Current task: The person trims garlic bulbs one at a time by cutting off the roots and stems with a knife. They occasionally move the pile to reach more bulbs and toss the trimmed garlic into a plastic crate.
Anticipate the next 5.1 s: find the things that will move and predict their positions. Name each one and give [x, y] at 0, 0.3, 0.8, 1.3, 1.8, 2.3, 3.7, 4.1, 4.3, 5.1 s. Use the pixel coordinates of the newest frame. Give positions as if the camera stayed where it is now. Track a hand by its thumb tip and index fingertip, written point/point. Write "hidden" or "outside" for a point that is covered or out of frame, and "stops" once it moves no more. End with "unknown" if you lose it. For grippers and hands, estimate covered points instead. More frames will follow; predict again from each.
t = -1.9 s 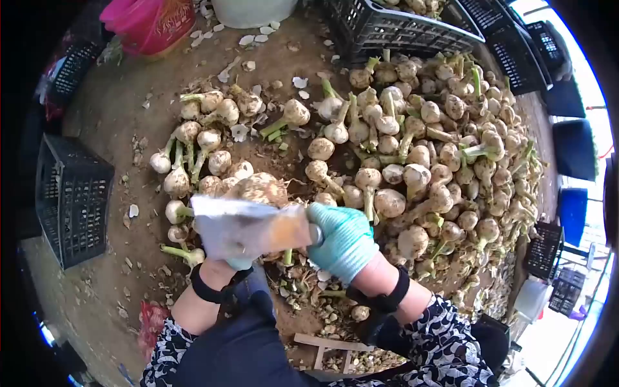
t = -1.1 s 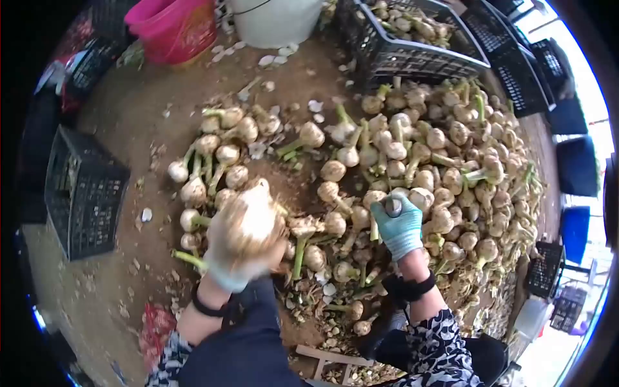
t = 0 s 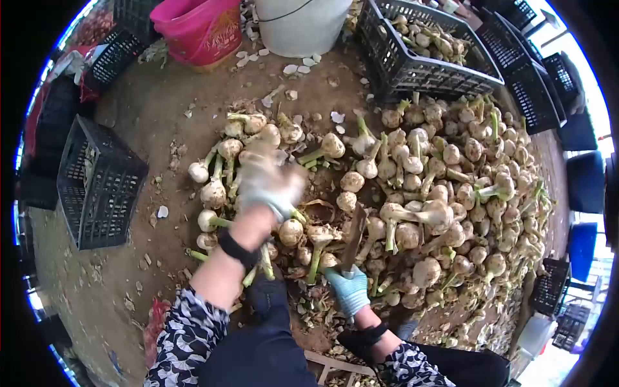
steel cleaver: [354, 237] [337, 218] [294, 229] [303, 254] [332, 218] [358, 230] [360, 179] [333, 212] [325, 198] [356, 194]
white garlic bulb with green stem: [252, 157] [251, 156] [306, 205] [302, 229] [262, 181] [475, 210] stops
garlic bulb with brown stem: [269, 135] [269, 135] [269, 135] [269, 135] [269, 135] [268, 134] [286, 214] [267, 175] [250, 172] [269, 189]
left hand: [313, 166]/[276, 138] [268, 162]/[248, 169] [316, 234]/[298, 193] [320, 268]/[303, 222] [248, 171]/[268, 172] [292, 143]/[267, 119] [316, 235]/[308, 184] [284, 172]/[287, 172] [249, 159]/[260, 155] [288, 206]/[283, 174]
right hand: [326, 268]/[328, 274] [312, 258]/[316, 258] [339, 245]/[342, 237] [346, 248]/[351, 241] [293, 255]/[298, 252] [328, 263]/[331, 264] [359, 217]/[366, 214] [298, 243]/[301, 237] [298, 240]/[301, 243] [326, 232]/[334, 229]

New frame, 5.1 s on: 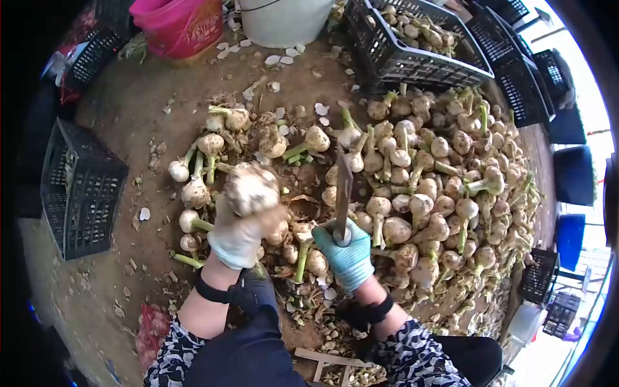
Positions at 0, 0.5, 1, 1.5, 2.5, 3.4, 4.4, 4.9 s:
steel cleaver: [343, 192] [274, 249] [378, 179] [377, 222] [273, 236] [365, 180] [333, 200] [322, 206]
garlic bulb with brown stem: [251, 189] [283, 215] [283, 196] [313, 192] [359, 185] stops
large round garlic bulb: [272, 144] [272, 144] [272, 144] [275, 129] [294, 205] [311, 218] [335, 231] [306, 178]
large dirt-stained garlic bulb: [237, 119] [237, 119] [237, 119] [237, 119] [237, 119] [237, 119] [237, 119] [227, 110]
left hand: [272, 210]/[266, 174] [296, 257]/[292, 224] [325, 218]/[310, 198] [273, 145]/[284, 127] [271, 221]/[278, 190] [327, 251]/[309, 191] [349, 260]/[357, 201] [240, 124]/[243, 106]
right hand: [312, 232]/[320, 229] [331, 245]/[331, 236] [347, 226]/[352, 227] [334, 245]/[333, 254] [330, 243]/[331, 236] [334, 208]/[317, 209] [322, 254]/[329, 250] [313, 251]/[319, 248]

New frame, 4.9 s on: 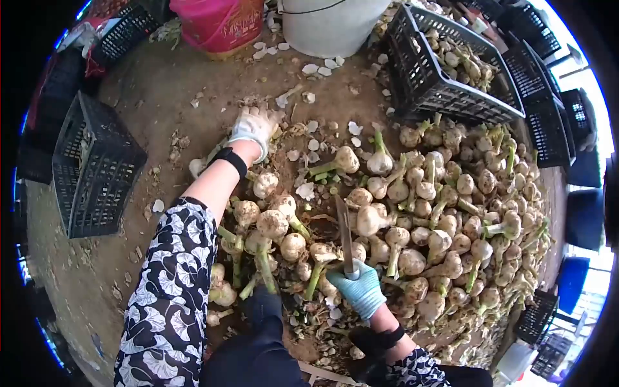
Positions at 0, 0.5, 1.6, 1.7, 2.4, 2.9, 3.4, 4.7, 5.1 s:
steel cleaver: [344, 232] [321, 239] [373, 215] [364, 215] [282, 292] [326, 229] [297, 277] [340, 247] [342, 241]
large dirt-stained garlic bulb: [259, 116] [328, 212] [285, 288] [290, 247] [297, 250] [299, 248] [296, 250] [461, 248] hidden
garlic bulb with thick green stem: [251, 169] [251, 169] [251, 169] [251, 169] [251, 169] [251, 169] [251, 169] [251, 169] [236, 160]
left hand: [271, 132]/[276, 114] [326, 241]/[320, 198] [313, 296]/[296, 235] [311, 277]/[284, 217] [302, 274]/[281, 226] [312, 276]/[298, 227] [302, 286]/[295, 235] [343, 248]/[320, 182] [253, 171]/[233, 161]
right hand: [330, 275]/[336, 273] [355, 259]/[360, 252] [376, 252]/[380, 248] [368, 254]/[375, 242] [346, 279]/[348, 275] [357, 259]/[359, 249] [347, 268]/[348, 264] [299, 286]/[302, 285] [310, 275]/[312, 278]

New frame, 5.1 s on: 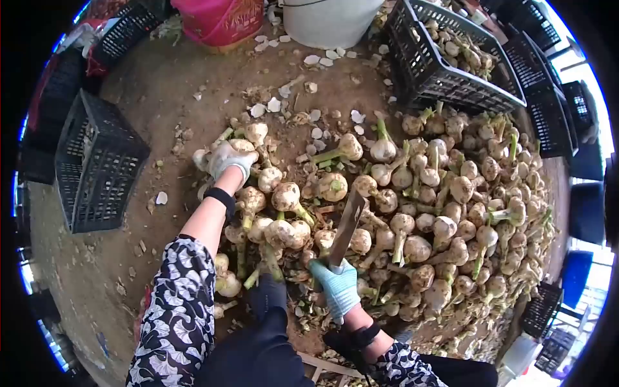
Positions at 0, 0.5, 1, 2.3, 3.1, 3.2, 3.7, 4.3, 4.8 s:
steel cleaver: [347, 226] [301, 230] [298, 256] [296, 242] [292, 253] [292, 257] [300, 247] [400, 227] [416, 232]
garlic bulb with thick green stem: [240, 148] [314, 205] [303, 225] [306, 214] [319, 222] [318, 225] [311, 227] [283, 172] [414, 178]
left hand: [257, 159]/[237, 150] [321, 239]/[312, 194] [315, 261]/[299, 205] [322, 262]/[296, 198] [322, 267]/[301, 203] [321, 267]/[300, 203] [315, 276]/[293, 210] [301, 173]/[306, 162] [270, 142]/[253, 138]
right hand: [315, 261]/[317, 265] [351, 245]/[355, 238] [346, 252]/[351, 247] [335, 255]/[346, 244] [354, 259]/[355, 256] [351, 261]/[352, 259] [354, 246]/[360, 240] [349, 256]/[349, 256] [361, 250]/[361, 254]

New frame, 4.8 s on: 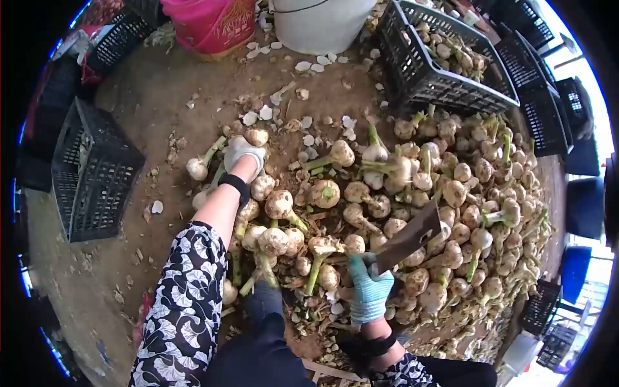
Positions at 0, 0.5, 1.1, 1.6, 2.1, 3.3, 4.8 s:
steel cleaver: [408, 238] [298, 229] [346, 194] [326, 216] [357, 237] [275, 270] [366, 164]
pale garlic bulb with dry stem: [255, 138] [303, 197] [298, 263] [256, 176] [463, 255] hidden hidden
large garlic bulb with green stem: [202, 199] [202, 199] [202, 199] [202, 199] hidden [295, 239] [260, 287]
left hand: [262, 150]/[245, 147] [294, 223]/[301, 197] [319, 272]/[318, 232] [251, 168]/[263, 171] [246, 210]/[269, 186] [288, 254]/[283, 223] [260, 288]/[252, 237]
right hand: [354, 257]/[354, 260] [350, 242]/[354, 235] [363, 238]/[365, 232] [286, 256]/[292, 259] [324, 273]/[326, 274] [330, 270]/[333, 267] [375, 218]/[374, 212]

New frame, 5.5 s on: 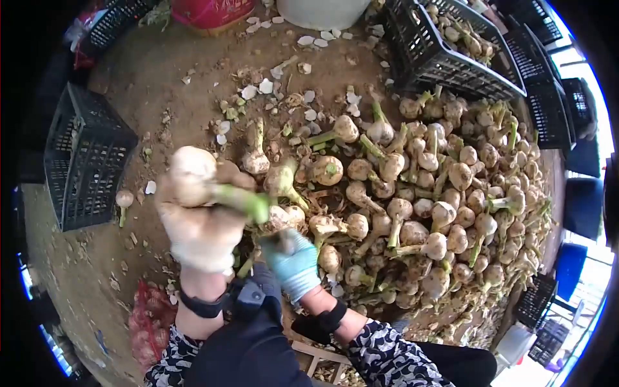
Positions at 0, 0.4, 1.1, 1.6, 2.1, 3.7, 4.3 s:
steel cleaver: [284, 208] [262, 222] [269, 244] [306, 227] [332, 214] [266, 243] [340, 185]
large garlic bulb with green stem: [192, 175] [261, 188] [285, 206] [339, 173] [470, 220] stops
small white garlic bulb: [124, 198] [124, 198] [124, 198] [124, 198] [121, 198] [281, 211] [241, 169]
left hand: [164, 168]/[203, 154] [261, 220]/[243, 175] [295, 252]/[278, 192] [352, 243]/[349, 173] [137, 196]/[117, 202] [250, 213]/[272, 197] [219, 162]/[254, 161]
right hand: [276, 234]/[280, 239] [308, 235]/[311, 228] [332, 245]/[333, 240] [320, 243]/[327, 241] [318, 265]/[329, 265] [329, 247]/[332, 243] [301, 243]/[309, 243]

